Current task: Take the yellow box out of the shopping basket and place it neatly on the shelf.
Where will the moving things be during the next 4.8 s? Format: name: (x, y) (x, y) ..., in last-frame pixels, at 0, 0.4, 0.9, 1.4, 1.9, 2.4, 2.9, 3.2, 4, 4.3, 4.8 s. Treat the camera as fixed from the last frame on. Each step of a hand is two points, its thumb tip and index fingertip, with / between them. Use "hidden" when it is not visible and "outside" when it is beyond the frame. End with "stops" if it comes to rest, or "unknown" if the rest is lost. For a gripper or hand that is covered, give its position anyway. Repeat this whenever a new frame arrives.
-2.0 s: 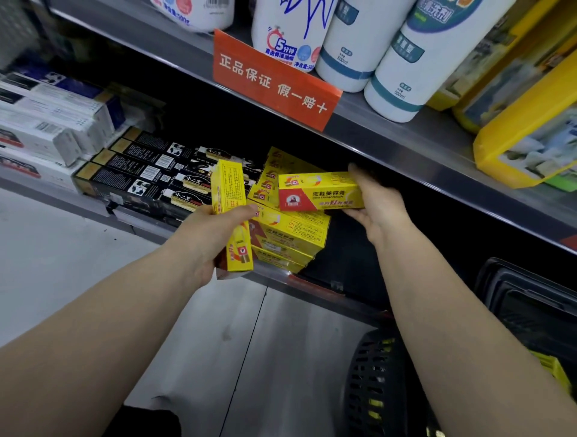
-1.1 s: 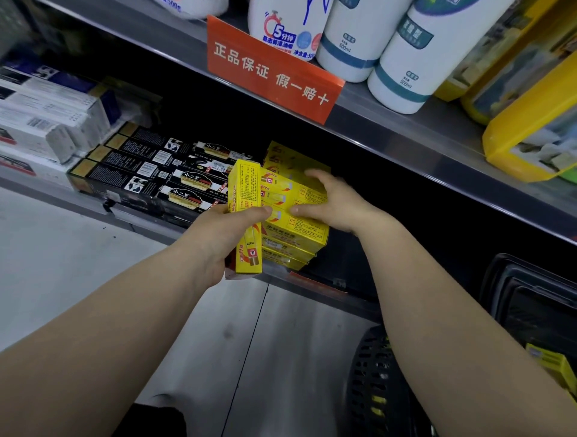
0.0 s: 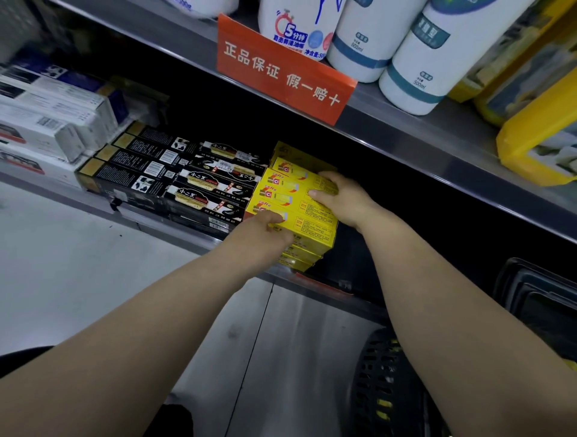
yellow and red shoe polish box: hidden hidden hidden outside outside outside outside outside outside (314, 236) (265, 206)
yellow and red shoe polish box: hidden hidden hidden outside outside outside (562, 402) outside (571, 384) (392, 257) (338, 153)
left hand: (290, 228)/(288, 209) (324, 231)/(325, 218) (571, 376)/outside outside outside outside outside outside/(570, 386) (576, 335)/(524, 314) (343, 215)/(323, 213) (289, 188)/(271, 189)
right hand: (307, 190)/(317, 170) (336, 205)/(345, 180) (548, 380)/(546, 367) outside outside outside (572, 422)/(573, 399) outside (559, 277)/(533, 275) (416, 200)/(409, 231) (366, 153)/(362, 159)

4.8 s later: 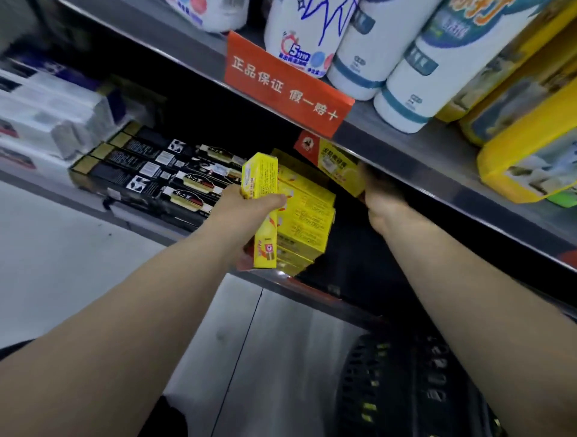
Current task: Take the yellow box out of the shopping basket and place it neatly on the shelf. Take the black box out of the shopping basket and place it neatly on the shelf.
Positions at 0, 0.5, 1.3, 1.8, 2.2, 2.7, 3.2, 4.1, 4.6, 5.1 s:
yellow and red shoe polish box: (262, 211) (258, 215) (273, 215) (309, 183) (309, 159) stops
yellow and red shoe polish box: (332, 162) (301, 172) (299, 168) stops
slim black box with yellow end: hidden hidden hidden hidden hidden hidden hidden (446, 370) (562, 408) (544, 402)
left hand: (285, 194)/(267, 194) (279, 198)/(260, 198) (296, 198)/(273, 195) (253, 164)/(256, 174) (292, 241)/(287, 209) (291, 241)/(290, 204) (432, 310)/(442, 285) outside/(511, 422) outside/(512, 362) (575, 430)/(540, 384)
right hand: (358, 164)/(354, 168) (310, 190)/(317, 176) (298, 209)/(300, 143) (320, 194)/(329, 175) (320, 170)/(324, 157) (316, 175)/(328, 151) (454, 317)/(448, 312) (453, 411)/(460, 372) outside outside/(397, 395)

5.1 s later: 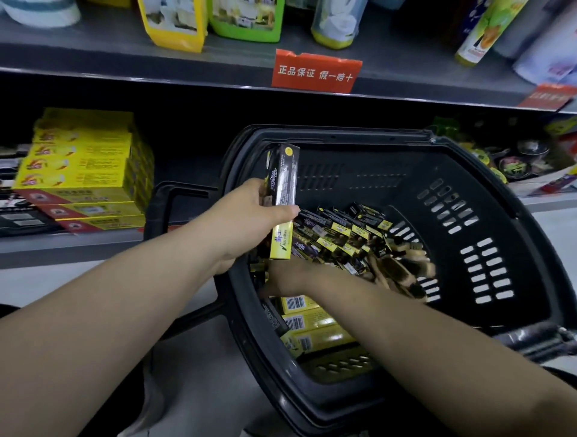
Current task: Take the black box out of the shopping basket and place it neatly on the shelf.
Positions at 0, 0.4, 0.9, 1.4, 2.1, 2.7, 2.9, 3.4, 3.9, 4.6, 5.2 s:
slim black box with yellow end: (283, 200) (282, 198) (268, 183) (244, 179) (144, 171) (68, 191) (31, 190) (45, 185) (47, 180) (61, 181) (71, 182)
slim black box with yellow end: hidden (307, 242) (292, 178) (273, 181) (170, 161) (96, 176) (60, 178) (72, 174) (72, 171) (87, 172) (104, 174)
slim black box with yellow end: (279, 324) (279, 324) (279, 324) (264, 285) (233, 199) (166, 147) (149, 162) (183, 175) (180, 198) (182, 212) (153, 200)
left hand: (298, 205)/(286, 190) (306, 193)/(289, 192) (308, 182)/(285, 178) (283, 196)/(257, 164) (172, 150)/(160, 151) (86, 159)/(83, 162) (51, 165)/(38, 170) (65, 163)/(55, 168) (69, 163)/(55, 165) (83, 162)/(70, 165) (89, 158)/(98, 169)
right hand: (257, 292)/(255, 268) (297, 257)/(293, 234) (314, 241)/(315, 184) (271, 326)/(276, 317) (208, 187)/(237, 164) (176, 120)/(185, 118) (154, 145)/(179, 151) (186, 160)/(210, 170) (192, 202)/(197, 196) (202, 214)/(194, 200) (94, 157)/(98, 143)

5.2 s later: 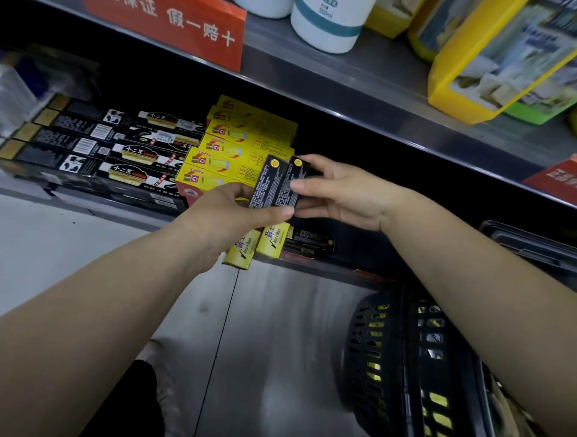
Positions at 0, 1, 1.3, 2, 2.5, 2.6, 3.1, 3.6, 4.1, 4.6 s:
slim black box with yellow end: (257, 212) (238, 196) (253, 205) (334, 197) (305, 214) (305, 213) hidden hidden hidden (334, 232)
slim black box with yellow end: (284, 207) (302, 223) stops
left hand: (302, 206)/(274, 196) (261, 170)/(240, 173) (281, 187)/(256, 182) (252, 176)/(248, 165) (231, 175)/(236, 164) (232, 177)/(236, 165) (206, 179)/(202, 166) (202, 180)/(200, 159) (374, 236)/(390, 208) outside
right hand: (288, 192)/(281, 165) (314, 249)/(310, 218) (309, 226)/(312, 171) (346, 205)/(343, 192) (316, 219)/(307, 205) (315, 224)/(308, 206) (280, 221)/(277, 210) (278, 217)/(278, 205) (375, 218)/(363, 201) (524, 403)/(510, 390)

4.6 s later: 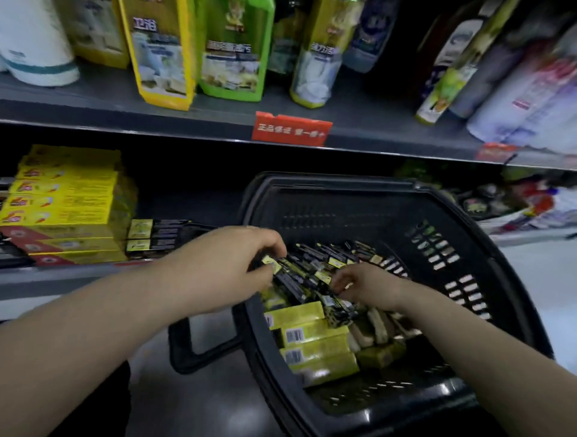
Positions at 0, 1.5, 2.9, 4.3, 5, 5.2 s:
slim black box with yellow end: (284, 278) (307, 265) (317, 264) (300, 251) (98, 252) (79, 248)
slim black box with yellow end: hidden hidden (337, 256) (317, 237) (126, 221) (103, 219)
slim black box with yellow end: hidden hidden hidden (340, 241) (205, 223) (159, 220)
left hand: (281, 260)/(295, 249) (319, 249)/(309, 242) (328, 239)/(325, 240) (325, 232)/(304, 223) (119, 214)/(122, 211) (98, 212)/(96, 211)
right hand: (339, 296)/(331, 292) (339, 267)/(332, 254) (326, 225)/(332, 251) (336, 264)/(320, 248) (205, 209)/(192, 218) (144, 202)/(131, 216)

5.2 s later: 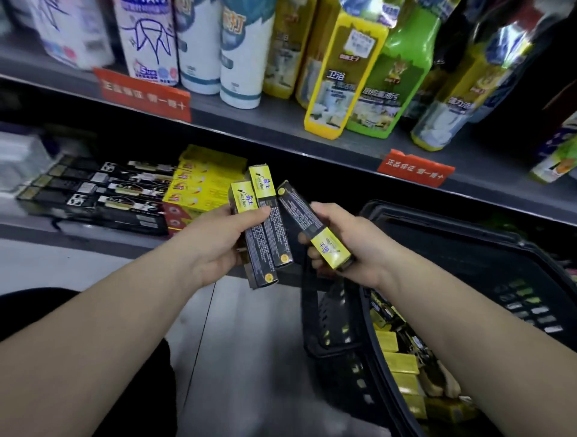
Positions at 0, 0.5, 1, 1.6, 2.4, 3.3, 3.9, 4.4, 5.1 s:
slim black box with yellow end: (254, 234) (190, 219) (194, 202) (209, 205) (236, 202) (228, 198) (276, 192) (265, 203) (276, 192)
slim black box with yellow end: (271, 215) (209, 207) (208, 191) (221, 195) (254, 195) (264, 210) stops
slim black box with yellow end: (314, 225) (276, 201) (270, 211) (263, 218) hidden (263, 212) stops
left hand: (272, 209)/(270, 209) (208, 198)/(201, 198) (206, 186)/(206, 184) (221, 190)/(221, 189) (247, 186)/(242, 186) (223, 175)/(220, 185) (238, 187)/(226, 176) (238, 200)/(234, 187) (318, 223)/(322, 215)
right hand: (305, 209)/(292, 218) (270, 182)/(278, 179) (271, 208)/(276, 207) (276, 224)/(274, 210) (252, 225)/(245, 204) (283, 210)/(276, 201) (285, 199)/(283, 192) (274, 209)/(268, 197) (325, 205)/(316, 199)

